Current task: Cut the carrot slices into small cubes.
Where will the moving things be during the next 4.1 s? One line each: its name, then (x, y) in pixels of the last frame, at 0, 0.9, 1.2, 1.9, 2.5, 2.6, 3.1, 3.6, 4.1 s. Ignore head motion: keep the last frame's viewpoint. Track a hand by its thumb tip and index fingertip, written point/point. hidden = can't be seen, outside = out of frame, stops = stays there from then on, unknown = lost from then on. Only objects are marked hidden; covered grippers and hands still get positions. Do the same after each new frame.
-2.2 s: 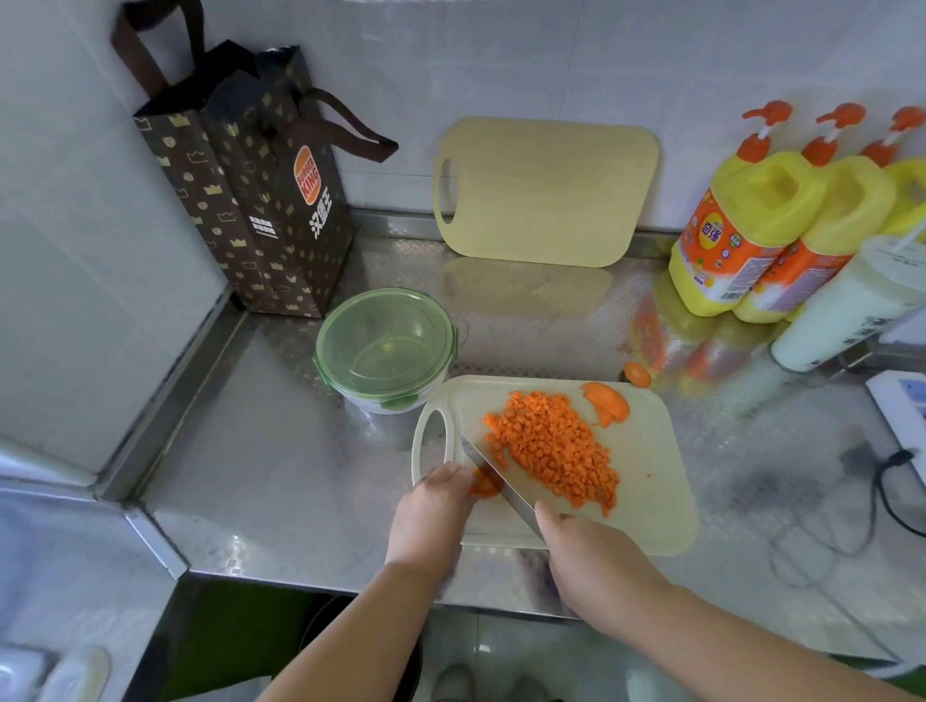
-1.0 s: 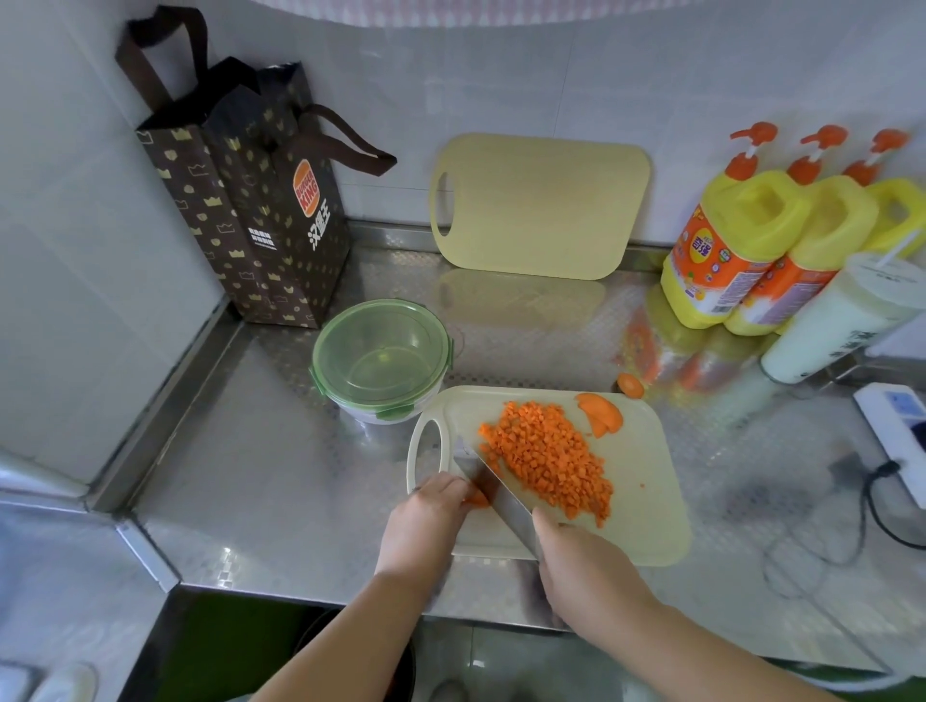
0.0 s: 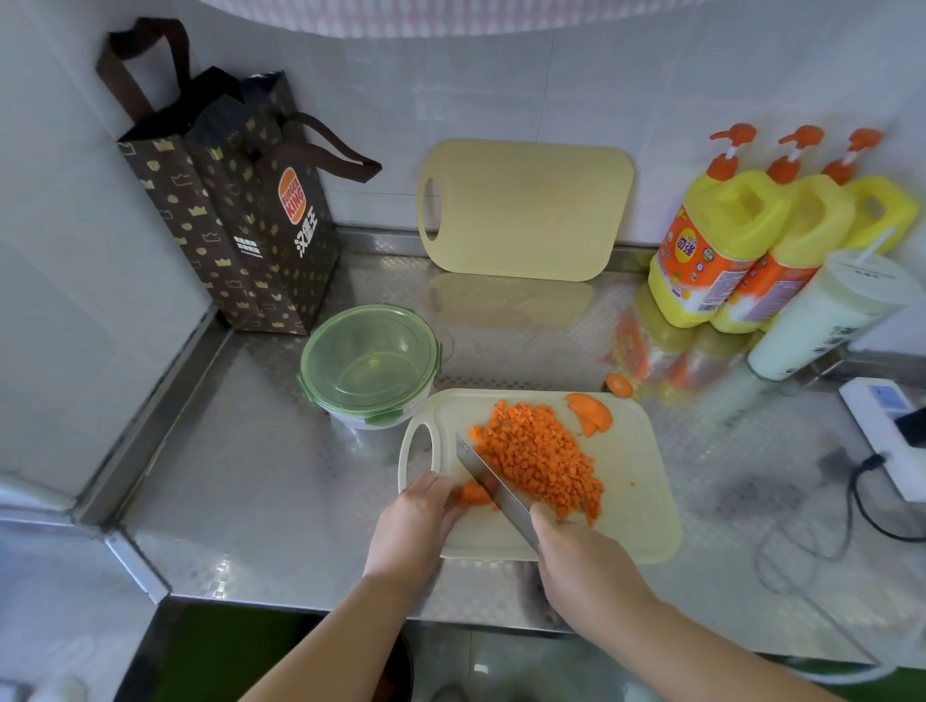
steel cleaver with black handle: (509, 502) (509, 501) (516, 493) (533, 474) (509, 498) (509, 499) (507, 502) (506, 499) (499, 507)
small bunch of carrot sticks: (472, 494) (471, 490) (473, 492) (502, 484) (470, 490) stops
left hand: (467, 499)/(465, 489) (479, 493)/(468, 471) (488, 492)/(470, 472) (504, 480)/(490, 455) (473, 496)/(464, 476) (476, 494)/(466, 480) (476, 494)/(468, 481) (477, 492)/(469, 477) (478, 487)/(464, 491)
right hand: (555, 536)/(533, 495) (529, 535)/(518, 507) (541, 527)/(533, 506) (553, 505)/(549, 483) (552, 530)/(532, 502) (551, 527)/(532, 505) (548, 537)/(529, 511) (549, 532)/(529, 511) (550, 539)/(522, 484)

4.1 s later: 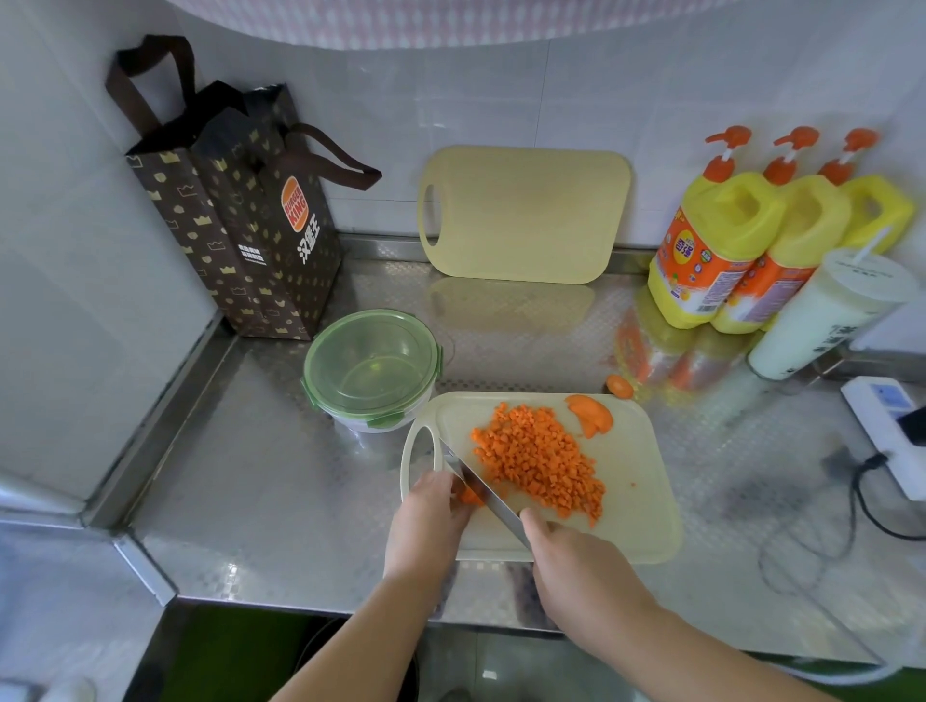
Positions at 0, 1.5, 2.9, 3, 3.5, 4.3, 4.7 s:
steel cleaver with black handle: (499, 508) (489, 505) (542, 485) (554, 479) (574, 452) (587, 474) (585, 477)
left hand: (480, 488)/(466, 492) (460, 488)/(465, 487) (463, 490)/(479, 448) (492, 505)/(514, 455) (455, 410)/(469, 399) (510, 462)/(548, 449) (521, 448)/(560, 438)
right hand: (550, 539)/(522, 485) (529, 541)/(510, 487) (563, 496)/(554, 491) (570, 484)/(566, 484) (616, 474)/(597, 446) (675, 501)/(637, 485) (672, 502)/(641, 488)

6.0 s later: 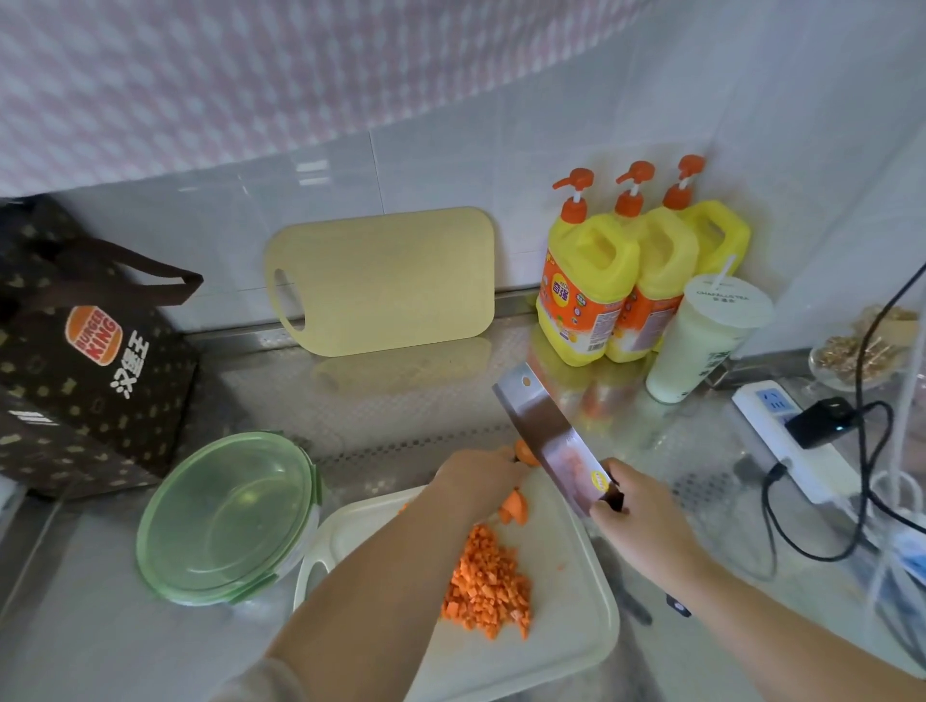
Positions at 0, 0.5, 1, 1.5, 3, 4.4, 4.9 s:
steel cleaver with black handle: (569, 460) (571, 459) (575, 454) (570, 456) (582, 462) (433, 631) (444, 634)
stack of carrot slices: (512, 505) (512, 502) (517, 500) (515, 509) (522, 476) (392, 628) (403, 632)
left hand: (500, 499)/(505, 492) (498, 478)/(520, 456) (502, 491)/(518, 472) (498, 515)/(507, 505) (508, 484)/(516, 472) (380, 620)/(384, 602) (403, 658)/(393, 625)
right hand: (609, 500)/(620, 503) (611, 499)/(623, 502) (616, 500)/(624, 501) (610, 494)/(620, 498) (628, 507)/(641, 508) (472, 655)/(474, 682) (477, 670)/(472, 670)

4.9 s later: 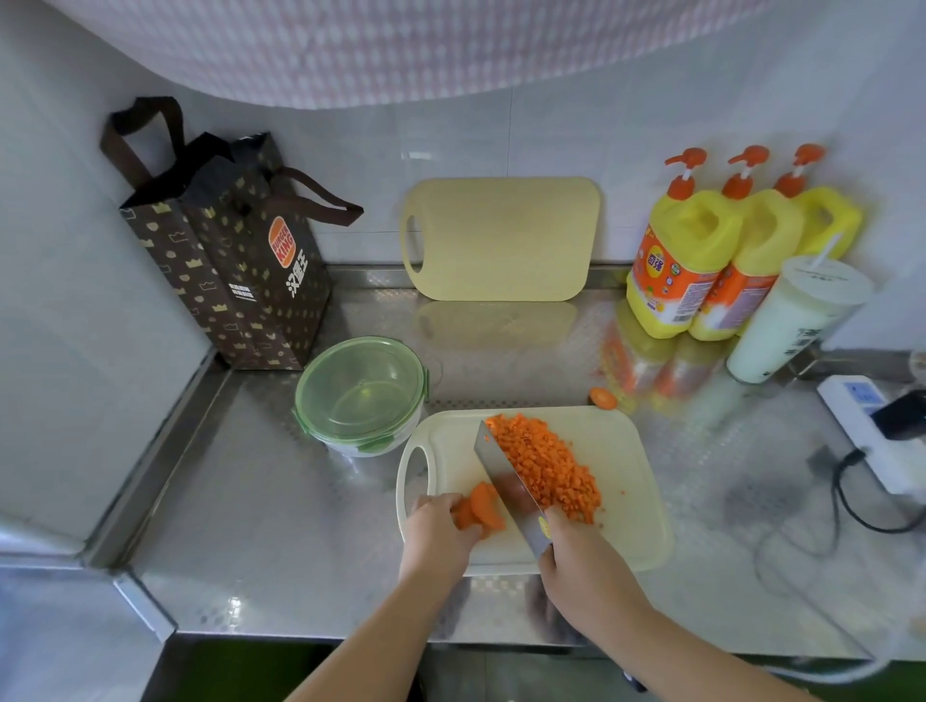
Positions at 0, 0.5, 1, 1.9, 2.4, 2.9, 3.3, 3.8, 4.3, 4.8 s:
steel cleaver with black handle: (521, 502) (526, 501) (529, 497) (546, 467) (523, 482) (513, 491) (501, 498) (502, 493) (489, 512) (495, 509)
stack of carrot slices: (480, 508) (482, 502) (486, 505) (495, 503) (466, 504) (456, 507) (457, 505) (445, 514) (451, 529) (466, 509)
left hand: (480, 524)/(473, 502) (473, 504)/(468, 469) (493, 531)/(474, 488) (489, 531)/(493, 462) (477, 531)/(458, 470) (462, 535)/(449, 472) (466, 536)/(458, 462) (444, 489)/(441, 483) (459, 537)/(439, 507) (468, 516)/(465, 493)
right hand: (545, 533)/(541, 531) (548, 531)/(541, 530) (550, 527)/(543, 513) (559, 493)/(554, 472) (544, 507)/(539, 504) (534, 519)/(537, 517) (522, 521)/(526, 521) (523, 516)/(525, 516) (516, 534)/(510, 531) (509, 542)/(501, 520)

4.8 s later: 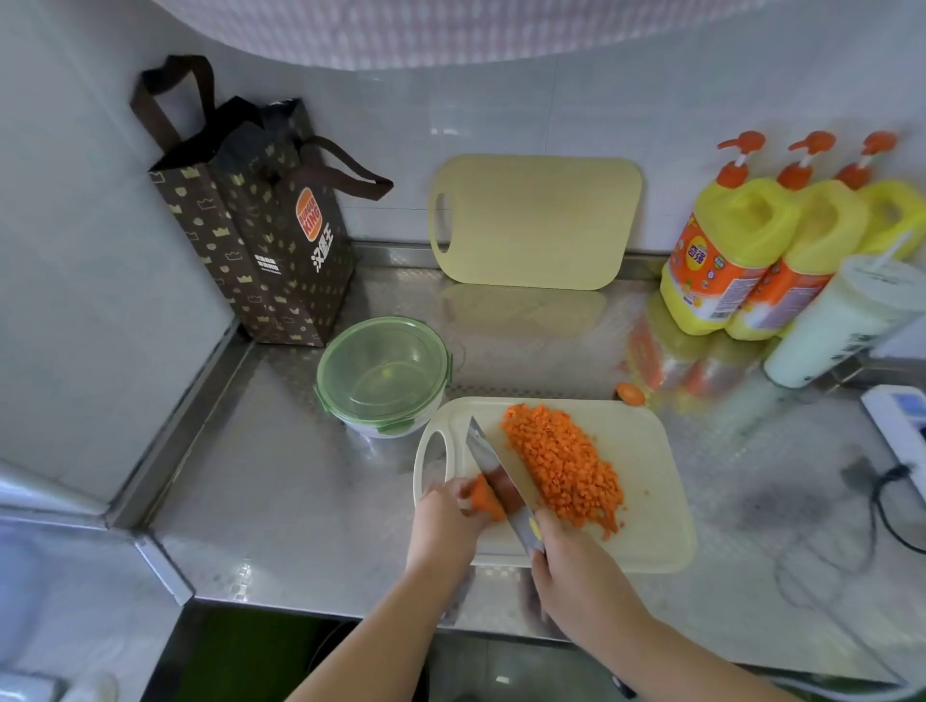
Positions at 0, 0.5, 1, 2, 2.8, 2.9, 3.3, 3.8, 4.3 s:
steel cleaver with black handle: (515, 501) (513, 499) (518, 491) (528, 466) (498, 488) stops
left hand: (486, 505)/(484, 482) (484, 481)/(480, 483) (501, 498)/(481, 473) (485, 488)/(483, 482) stops
right hand: (529, 536)/(521, 513) (531, 535)/(517, 512) (534, 525)/(528, 523) (550, 496)/(537, 471) (527, 550)/(515, 512) (531, 548)/(517, 514) (532, 526)/(515, 506) (541, 539)/(526, 505) (534, 542)/(514, 507)

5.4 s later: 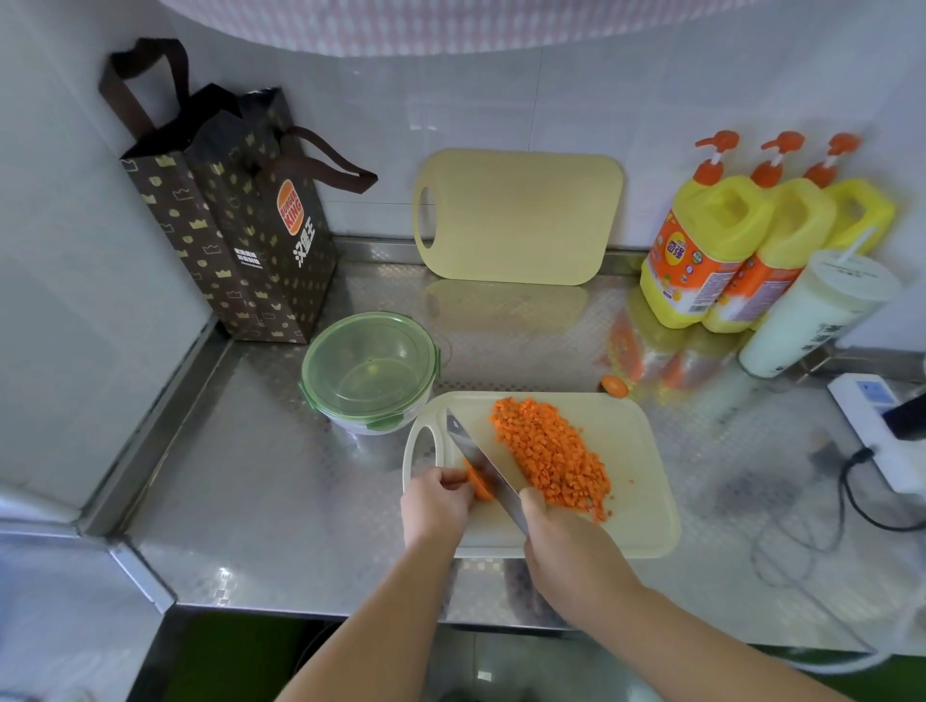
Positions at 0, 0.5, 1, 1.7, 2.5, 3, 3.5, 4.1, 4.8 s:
steel cleaver with black handle: (501, 488) (489, 488) (488, 484) (485, 488) (484, 485) (507, 469) (512, 499) (507, 505) (578, 424)
left hand: (471, 484)/(470, 477) (469, 479)/(469, 476) (469, 482)/(470, 478) (466, 481)/(466, 479) (466, 484)/(463, 478) (458, 483)/(466, 475) (442, 456)/(475, 472) (463, 438)/(493, 456) (466, 466)/(499, 450)
right hand: (538, 520)/(519, 489) (533, 533)/(514, 499) (526, 523)/(507, 500) (529, 534)/(507, 493) (518, 537)/(502, 500) (540, 492)/(530, 481) (600, 576)/(554, 530) (592, 593)/(549, 544) (611, 442)/(582, 416)

